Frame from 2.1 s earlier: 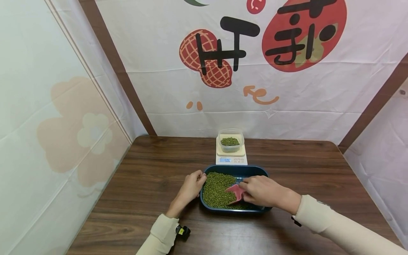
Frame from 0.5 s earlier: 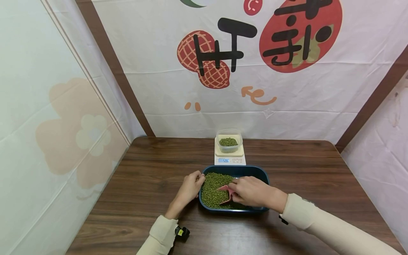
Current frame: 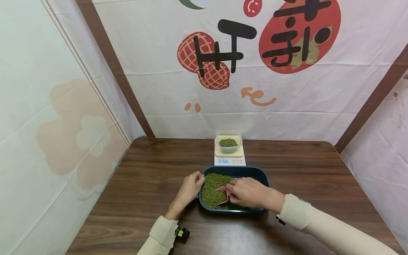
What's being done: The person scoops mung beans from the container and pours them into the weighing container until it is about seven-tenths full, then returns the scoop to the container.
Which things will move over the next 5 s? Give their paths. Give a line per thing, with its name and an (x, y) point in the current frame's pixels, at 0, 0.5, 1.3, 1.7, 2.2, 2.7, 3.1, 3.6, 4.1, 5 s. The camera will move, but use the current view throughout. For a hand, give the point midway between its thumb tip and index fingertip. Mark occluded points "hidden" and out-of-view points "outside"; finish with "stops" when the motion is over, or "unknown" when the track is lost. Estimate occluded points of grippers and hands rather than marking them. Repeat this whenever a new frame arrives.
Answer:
pink plastic scoop: (223, 195) (220, 196) (219, 196) (218, 196) (220, 195) (223, 192) (224, 189) (227, 185) (229, 180) (231, 170)
right hand: (222, 195) (219, 196) (218, 196) (219, 196) (221, 195) (224, 192) (227, 189) (231, 186) (234, 181) (235, 171)

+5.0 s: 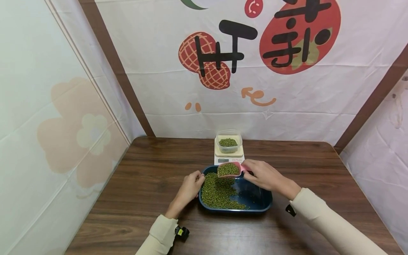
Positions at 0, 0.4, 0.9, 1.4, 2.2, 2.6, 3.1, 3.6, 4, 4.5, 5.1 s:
pink plastic scoop: (231, 169) (232, 165) (234, 158) (234, 152) (236, 145) (237, 143) (239, 141) (239, 139) stops
right hand: (235, 171) (235, 167) (237, 161) (237, 154) (240, 150) (240, 148) (242, 146) (242, 144) stops

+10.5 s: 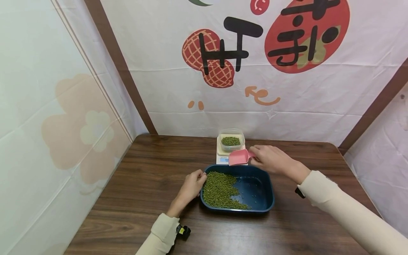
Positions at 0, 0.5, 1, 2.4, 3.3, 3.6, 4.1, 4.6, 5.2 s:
pink plastic scoop: (240, 157) (243, 163) (248, 168) (250, 176) (242, 177) (239, 176) (235, 176) (232, 176) (228, 176)
right hand: (244, 158) (248, 164) (253, 168) (251, 175) (243, 176) (240, 176) (236, 175) (232, 176) (228, 177)

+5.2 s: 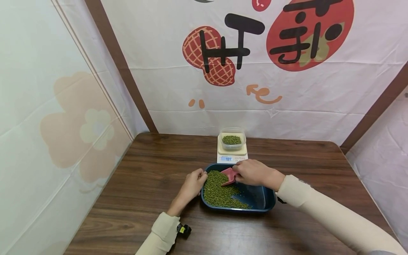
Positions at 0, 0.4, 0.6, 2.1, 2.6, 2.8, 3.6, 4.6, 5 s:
pink plastic scoop: (229, 176) (227, 177) (225, 177) (220, 179) (221, 177) (223, 175) (227, 175) (228, 166) (227, 162)
right hand: (229, 176) (226, 177) (224, 177) (219, 180) (223, 177) (225, 176) (231, 176) (231, 166) (229, 163)

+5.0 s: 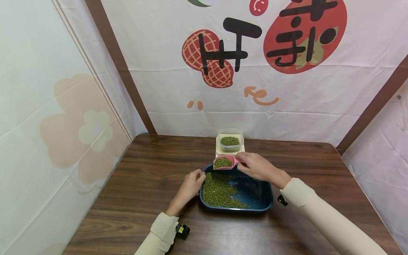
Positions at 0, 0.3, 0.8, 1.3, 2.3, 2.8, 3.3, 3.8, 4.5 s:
pink plastic scoop: (226, 162) (226, 157) (230, 151) (234, 145) (240, 137) (242, 138) stops
right hand: (228, 163) (227, 157) (231, 152) (235, 148) (241, 141) stops

